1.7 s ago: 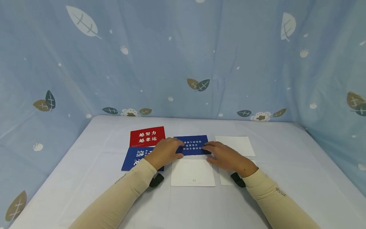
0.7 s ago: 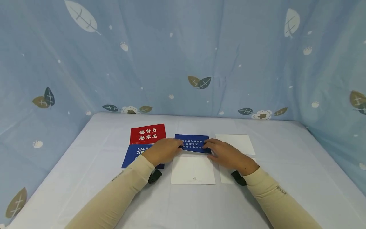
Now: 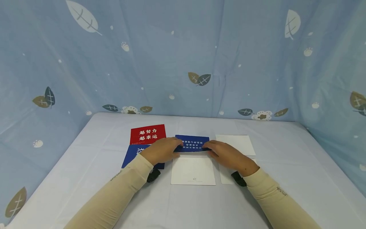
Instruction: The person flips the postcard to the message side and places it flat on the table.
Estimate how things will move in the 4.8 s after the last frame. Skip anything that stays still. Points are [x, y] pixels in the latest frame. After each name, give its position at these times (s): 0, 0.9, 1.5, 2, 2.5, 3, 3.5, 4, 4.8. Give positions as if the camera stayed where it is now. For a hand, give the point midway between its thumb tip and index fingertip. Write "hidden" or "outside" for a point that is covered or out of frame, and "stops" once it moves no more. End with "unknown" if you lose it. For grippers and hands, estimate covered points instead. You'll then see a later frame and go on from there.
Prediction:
left hand: [180, 153] [178, 151] [178, 148] [179, 144] [178, 143] [179, 141] [179, 140] stops
right hand: [204, 152] [204, 151] [205, 149] [206, 146] [207, 145] [207, 144] [207, 142] [207, 138] [209, 144]

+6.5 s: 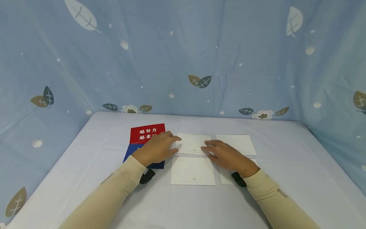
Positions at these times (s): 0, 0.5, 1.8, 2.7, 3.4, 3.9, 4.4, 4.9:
blue postcard with large white characters: [138, 151] [138, 151] [143, 163] [143, 163] [144, 161] [140, 161] [141, 163] [144, 167]
left hand: [177, 148] [146, 163] [138, 173] [137, 175] [134, 164] [129, 152] [133, 153] [137, 162]
right hand: [205, 154] [205, 153] [162, 173] [162, 173] [161, 165] [157, 160] [157, 160] [160, 164]

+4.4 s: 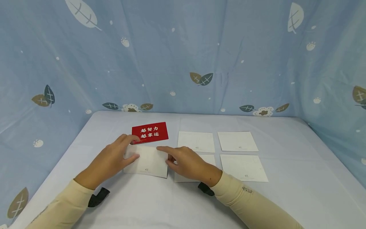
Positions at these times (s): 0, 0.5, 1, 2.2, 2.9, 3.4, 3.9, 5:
left hand: [136, 151] [140, 161] [140, 164] [138, 139] [139, 143] [138, 145] [136, 145] [131, 139]
right hand: [160, 158] [163, 162] [163, 177] [163, 178] [164, 160] [163, 149] [162, 147] [163, 141]

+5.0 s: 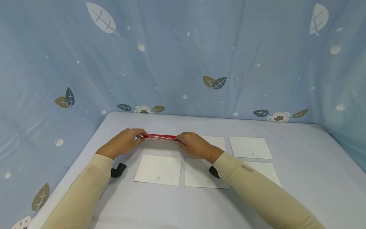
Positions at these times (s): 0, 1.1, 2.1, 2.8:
left hand: [143, 140] [145, 138] [148, 132] [150, 138]
right hand: [174, 144] [179, 137] [180, 134] [180, 146]

